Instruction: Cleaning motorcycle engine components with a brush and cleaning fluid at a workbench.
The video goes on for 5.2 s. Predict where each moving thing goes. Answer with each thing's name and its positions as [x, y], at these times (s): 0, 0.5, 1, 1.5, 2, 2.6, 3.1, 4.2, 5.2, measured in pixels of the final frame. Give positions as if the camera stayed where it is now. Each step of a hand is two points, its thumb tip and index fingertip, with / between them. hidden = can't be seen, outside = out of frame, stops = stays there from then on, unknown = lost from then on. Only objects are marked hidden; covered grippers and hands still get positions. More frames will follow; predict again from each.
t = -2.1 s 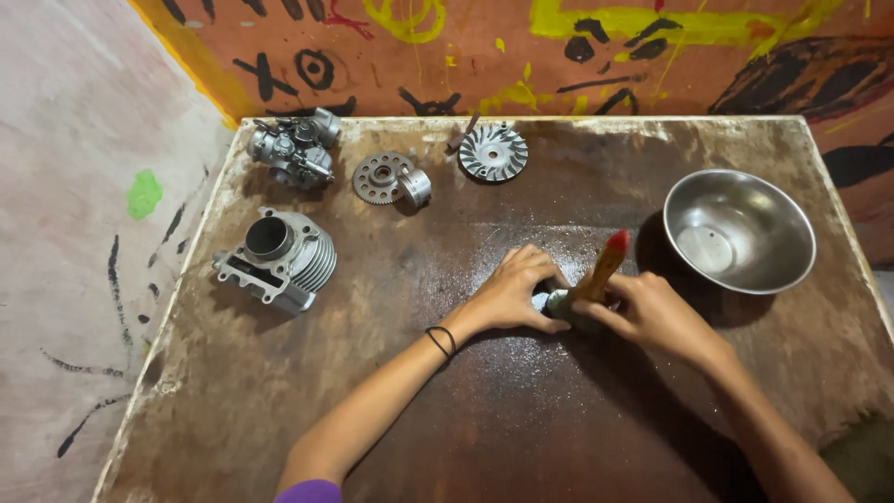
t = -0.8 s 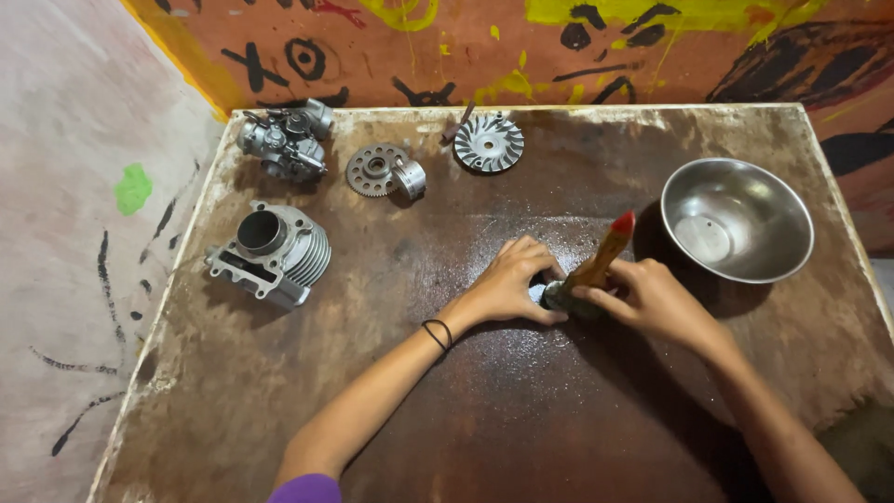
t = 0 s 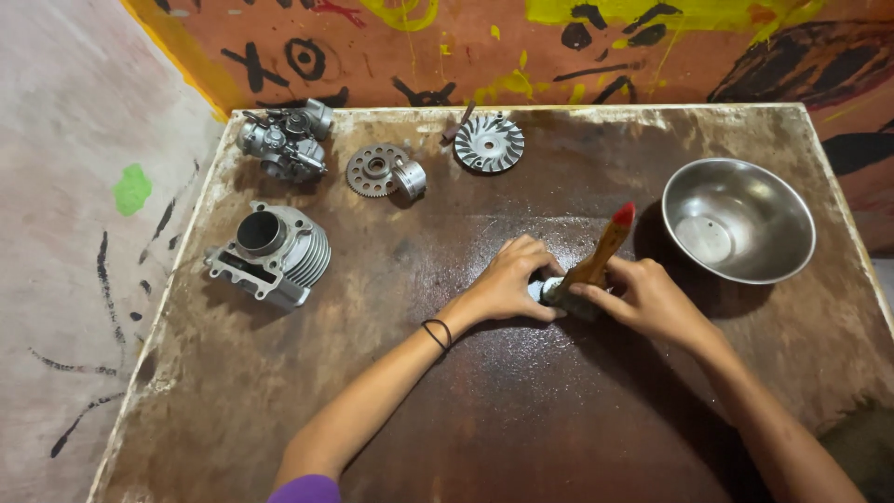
red-tipped yellow paintbrush: [592, 264] [611, 252] [597, 256] [596, 261] [605, 249] [599, 254] [596, 274] [587, 274] [621, 257]
right hand: [580, 295]/[580, 281] [601, 278]/[592, 258] [588, 280]/[582, 260] [584, 287]/[580, 268] [588, 276]/[593, 262] [585, 281]/[595, 266] [583, 308]/[582, 292] [574, 303]/[576, 284] [606, 287]/[627, 283]

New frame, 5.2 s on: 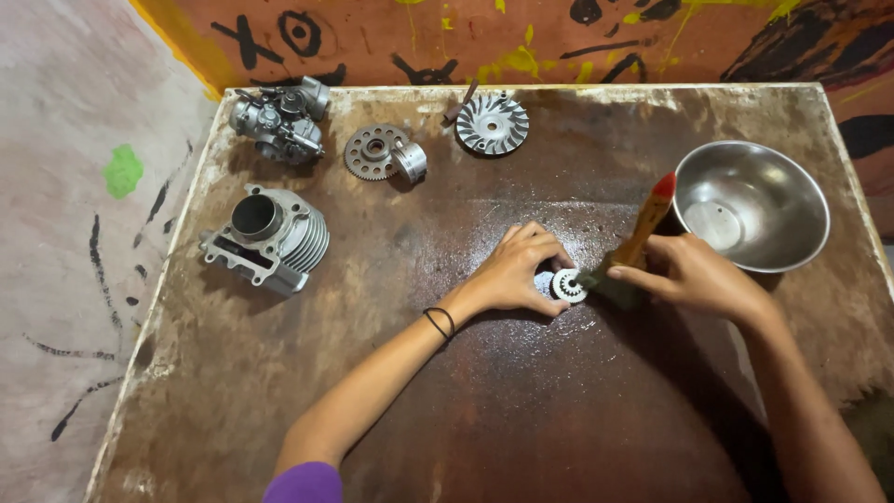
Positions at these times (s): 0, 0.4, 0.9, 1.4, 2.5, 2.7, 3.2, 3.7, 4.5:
red-tipped yellow paintbrush: [631, 247] [629, 254] [607, 256] [605, 261] [811, 179] [788, 181] [761, 203] [766, 209] [741, 200]
small metal pinion gear: [567, 285] [566, 285] [560, 280] [561, 287] [565, 283] [565, 282] [557, 273] [556, 279] [555, 268]
left hand: [562, 310]/[566, 272] [560, 309]/[565, 273] [559, 309]/[562, 270] [559, 310]/[559, 271] [561, 307]/[566, 262] [563, 306]/[564, 261] [553, 293]/[568, 256] [560, 300]/[564, 264] [565, 292]/[556, 254]
right hand: [612, 277]/[633, 273] [610, 290]/[620, 275] [590, 281]/[590, 268] [594, 287]/[588, 269] [770, 190]/[791, 188] [752, 195]/[771, 190] unknown

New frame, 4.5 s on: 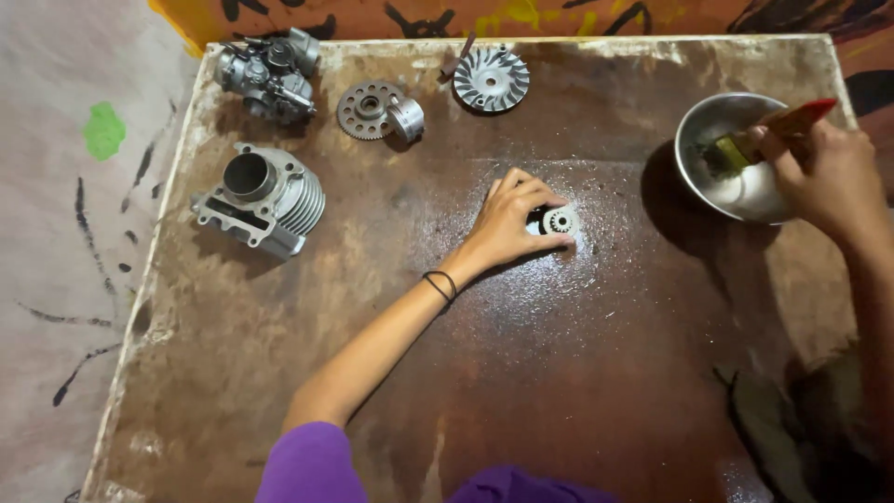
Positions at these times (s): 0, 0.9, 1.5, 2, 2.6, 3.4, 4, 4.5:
red-tipped yellow paintbrush: [761, 138] [574, 204] [572, 217] [574, 218] [574, 223] [586, 221] [589, 229] [588, 220]
right hand: [756, 147]/[761, 138] [590, 215]/[588, 194] [581, 241]/[576, 224] [576, 243]/[568, 225] [577, 250]/[568, 231] [590, 240]/[581, 224] [591, 250]/[586, 232] [589, 239]/[582, 217]

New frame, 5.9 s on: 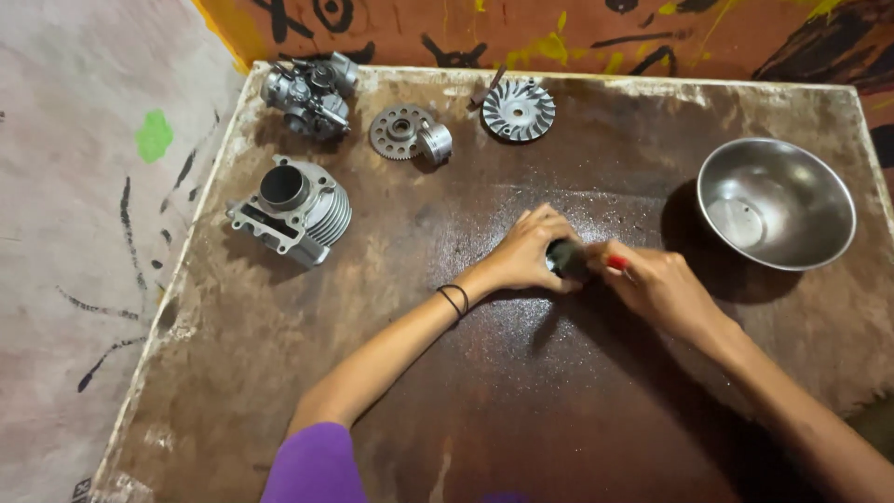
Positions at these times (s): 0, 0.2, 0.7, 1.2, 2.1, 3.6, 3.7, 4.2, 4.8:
red-tipped yellow paintbrush: [591, 258] [595, 267] [595, 255] [592, 243] [591, 260] [584, 244] [588, 239] [594, 242] [601, 232]
right hand: [600, 272]/[601, 261] [604, 282]/[603, 268] [597, 264]/[598, 251] [599, 263]/[595, 246] [597, 292]/[585, 271] [590, 266]/[586, 245] [588, 270]/[583, 246] [598, 269]/[589, 245] [603, 256]/[600, 232]

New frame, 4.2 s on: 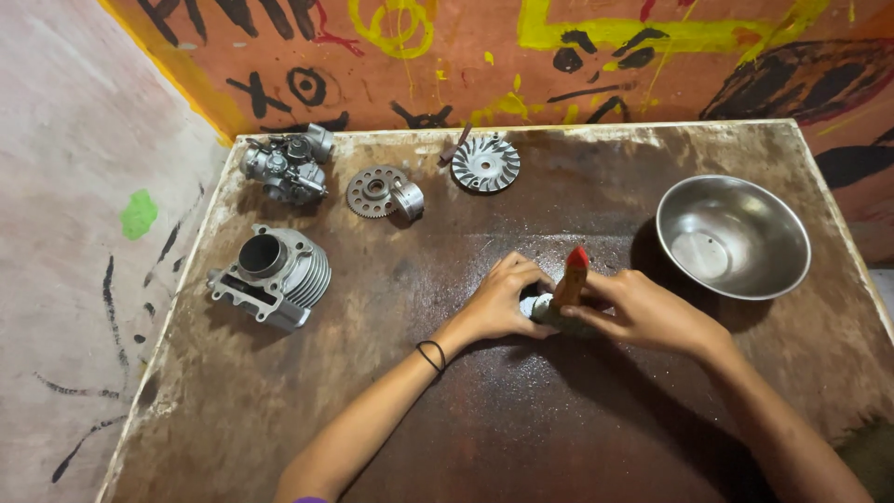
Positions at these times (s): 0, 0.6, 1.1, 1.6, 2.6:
right hand: [573, 317]/[563, 293] [577, 304]/[572, 280] [574, 303]/[571, 275] stops

